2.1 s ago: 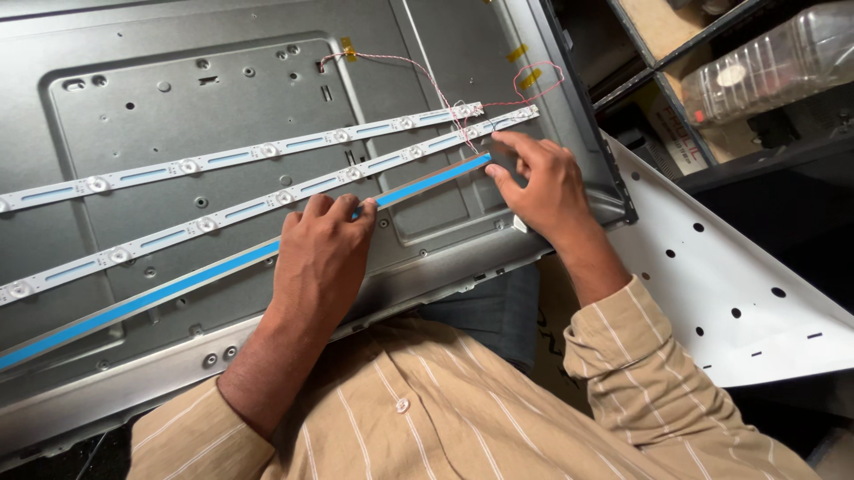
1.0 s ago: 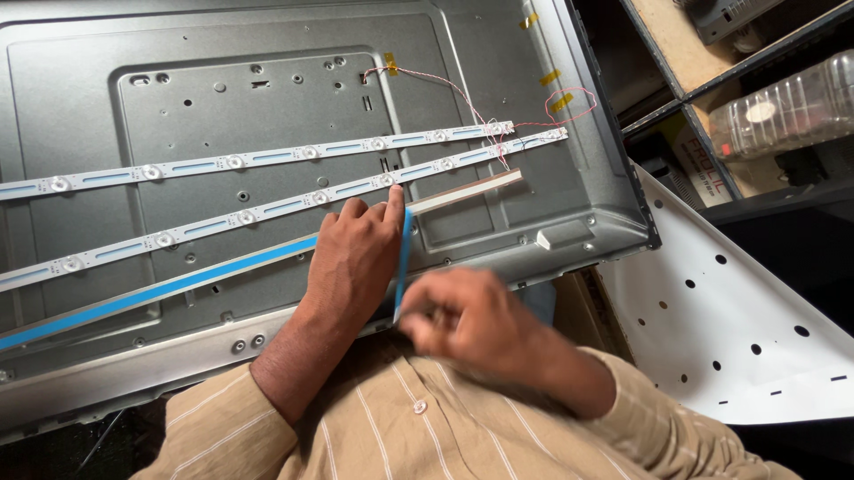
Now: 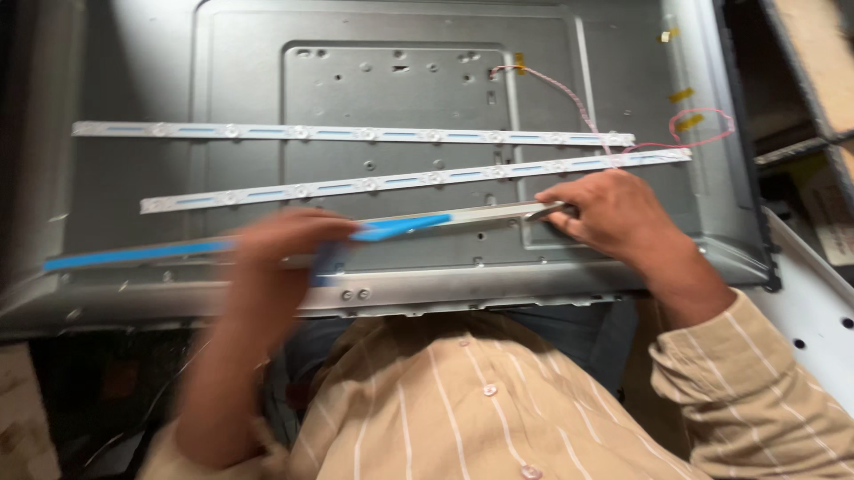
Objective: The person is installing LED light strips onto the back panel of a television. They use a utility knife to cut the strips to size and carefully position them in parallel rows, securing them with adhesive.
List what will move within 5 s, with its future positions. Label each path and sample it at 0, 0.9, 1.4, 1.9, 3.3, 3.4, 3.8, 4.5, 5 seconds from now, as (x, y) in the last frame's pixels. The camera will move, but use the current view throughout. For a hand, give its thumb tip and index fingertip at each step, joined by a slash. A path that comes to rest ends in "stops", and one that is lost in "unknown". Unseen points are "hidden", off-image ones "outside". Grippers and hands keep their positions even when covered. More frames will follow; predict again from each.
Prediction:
white LED strip: (358, 231) (424, 347) (443, 285) (460, 266) (431, 289) (432, 283) (353, 257) outside outside
blue adhesive backing film: (367, 233) outside outside outside (51, 414) (51, 414) hidden hidden hidden
metal tweezers: (550, 208) (573, 208) (618, 190) (597, 194) (562, 213) (564, 214) (555, 196) outside outside
left hand: (346, 241)/(368, 221) outside outside outside/(239, 436) (343, 368)/(332, 308) (333, 356)/(334, 307) (267, 299)/(289, 247) outside outside
right hand: (546, 220)/(542, 197) (571, 218)/(556, 194) (628, 197)/(605, 176) (585, 209)/(567, 187) (559, 221)/(541, 201) (561, 225)/(547, 203) (558, 202)/(554, 186) (514, 4)/outside outside

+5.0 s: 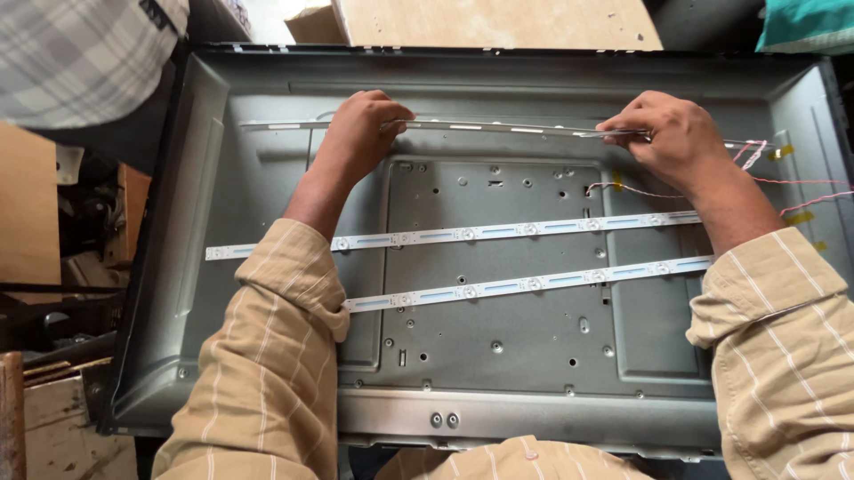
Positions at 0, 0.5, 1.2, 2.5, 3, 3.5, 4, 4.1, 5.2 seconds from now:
white LED strip: (496, 128) (495, 130) (500, 134) (482, 119) (450, 100) (444, 98) (443, 96) (442, 96) (450, 96)
metal tweezers: (617, 133) (584, 136) (584, 142) hidden (484, 92) (480, 94) (478, 91) (479, 91) (502, 95)
left hand: (404, 125)/(410, 115) (400, 122)/(409, 118) (400, 129)/(410, 127) (423, 111)/(433, 107) (419, 95)/(428, 91) (423, 91)/(432, 85) stops
right hand: (611, 138)/(602, 128) (605, 135)/(596, 132) (604, 140)/(595, 135) (645, 78)/(630, 77) (448, 96)/(445, 82) (451, 98)/(448, 92) (451, 95)/(448, 88) (451, 95)/(448, 88) (459, 90)/(463, 86)

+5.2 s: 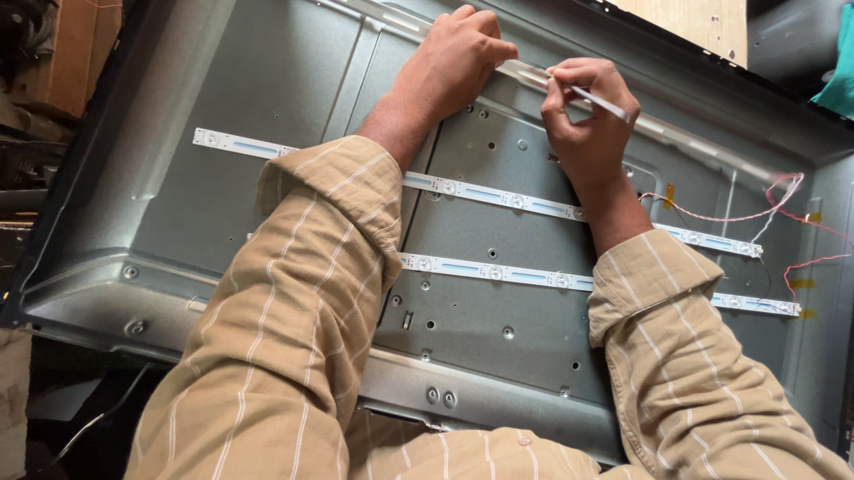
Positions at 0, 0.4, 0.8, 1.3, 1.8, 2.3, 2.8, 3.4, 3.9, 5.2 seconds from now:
metal tweezers: (596, 101) (579, 91) (568, 99) (559, 102) (566, 105) (556, 102) (582, 107) (563, 107) (552, 107) (585, 98)
right hand: (550, 77)/(558, 75) (545, 77)/(543, 72) (534, 84)/(536, 76) (529, 85)/(530, 78) (532, 88)/(536, 85) (527, 86)/(528, 79) (541, 84)/(540, 84) (538, 93)/(536, 84) (530, 91)/(529, 84) (569, 72)/(554, 60)

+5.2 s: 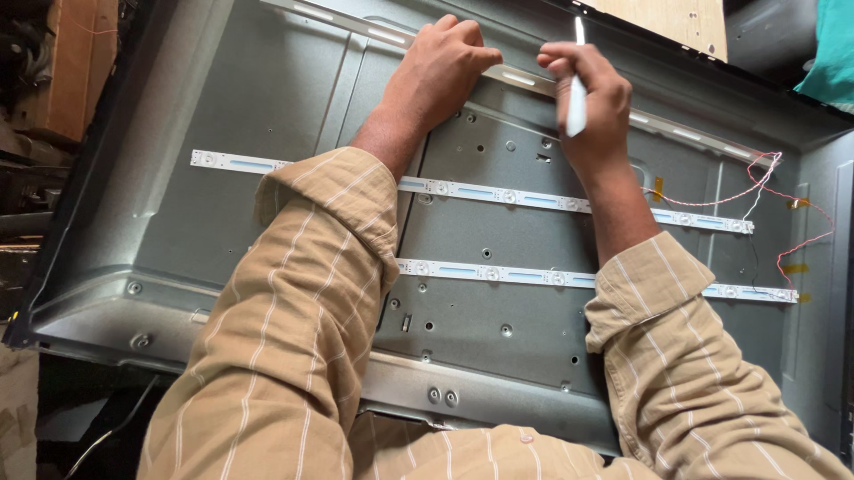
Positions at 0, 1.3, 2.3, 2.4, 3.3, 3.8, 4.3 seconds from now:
metal tweezers: (578, 83) (557, 117) (571, 88) (570, 87) (552, 125) (538, 132) (555, 77)
right hand: (561, 58)/(546, 47) (523, 95)/(521, 79) (530, 82)/(527, 78) (529, 83)/(527, 79) (521, 100)/(517, 87) (521, 110)/(512, 98) (533, 61)/(523, 49)

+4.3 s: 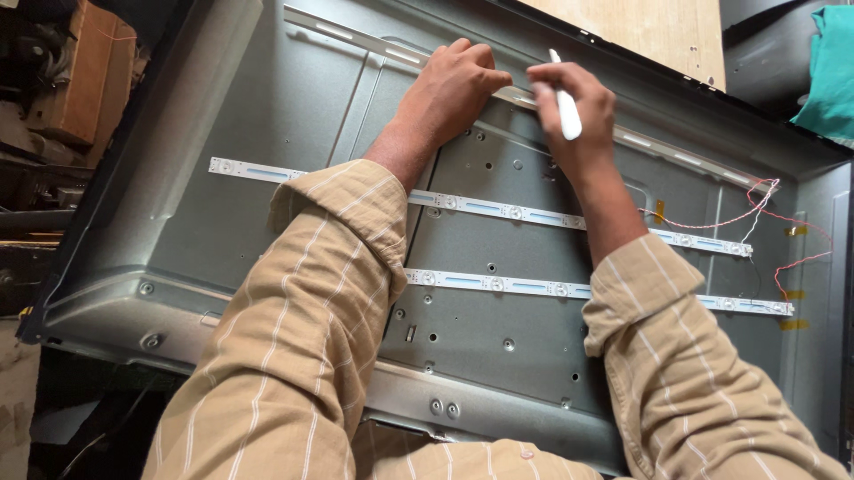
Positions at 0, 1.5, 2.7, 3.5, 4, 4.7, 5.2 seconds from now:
white LED strip: (520, 99) (581, 117) (571, 123) (565, 129) (560, 126) (561, 129) (569, 133)
metal tweezers: (564, 99) (688, 168) (655, 168) (648, 167) (668, 161) (803, 212) (842, 239)
left hand: (497, 81)/(509, 81) (513, 90)/(522, 88) (505, 96)/(511, 100) (496, 105)/(506, 108) (503, 102)/(509, 108) stops
right hand: (544, 83)/(535, 71) (663, 150)/(666, 140) (631, 160)/(632, 152) (632, 167)/(631, 157) (643, 163)/(661, 150) (780, 211)/(790, 204) (799, 222)/(834, 224)

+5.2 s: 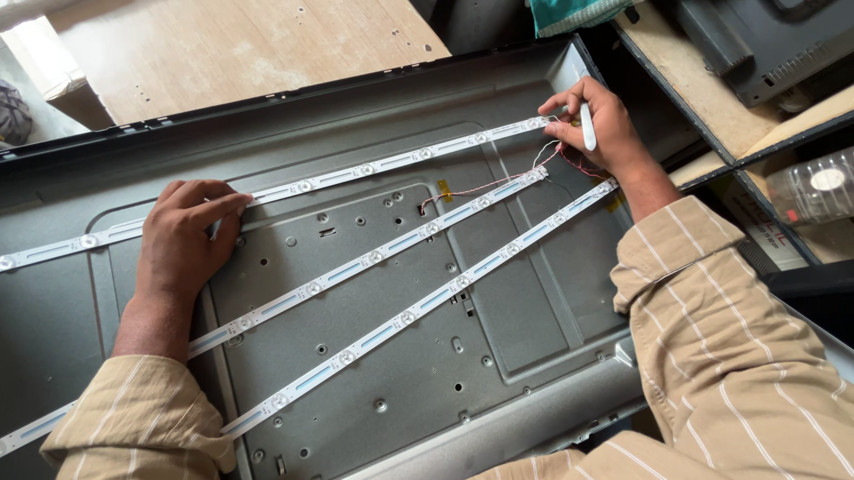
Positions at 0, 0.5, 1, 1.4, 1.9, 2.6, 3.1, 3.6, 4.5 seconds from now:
white LED strip: (307, 185) (307, 187) (305, 188) (306, 191) (307, 193) (310, 201) (310, 201) (318, 200) (334, 197)
metal tweezers: (586, 120) (581, 117) (575, 120) (573, 124) (574, 126) (567, 135) (562, 139) (418, 201) (410, 216)
left hand: (237, 202)/(247, 202) (238, 203)/(246, 203) (238, 207)/(247, 206) (239, 208)/(247, 207) (241, 210)/(249, 210) (242, 220)/(256, 214) (243, 222)/(258, 217) (295, 227)/(293, 196) (345, 230)/(302, 181)
right hand: (551, 125)/(572, 113) (546, 122)/(566, 117) (545, 119)/(559, 119) (543, 125)/(557, 123) (544, 128)/(557, 126) (540, 138)/(552, 137) (541, 142)/(546, 139) (399, 215)/(396, 165) (391, 216)/(394, 168)

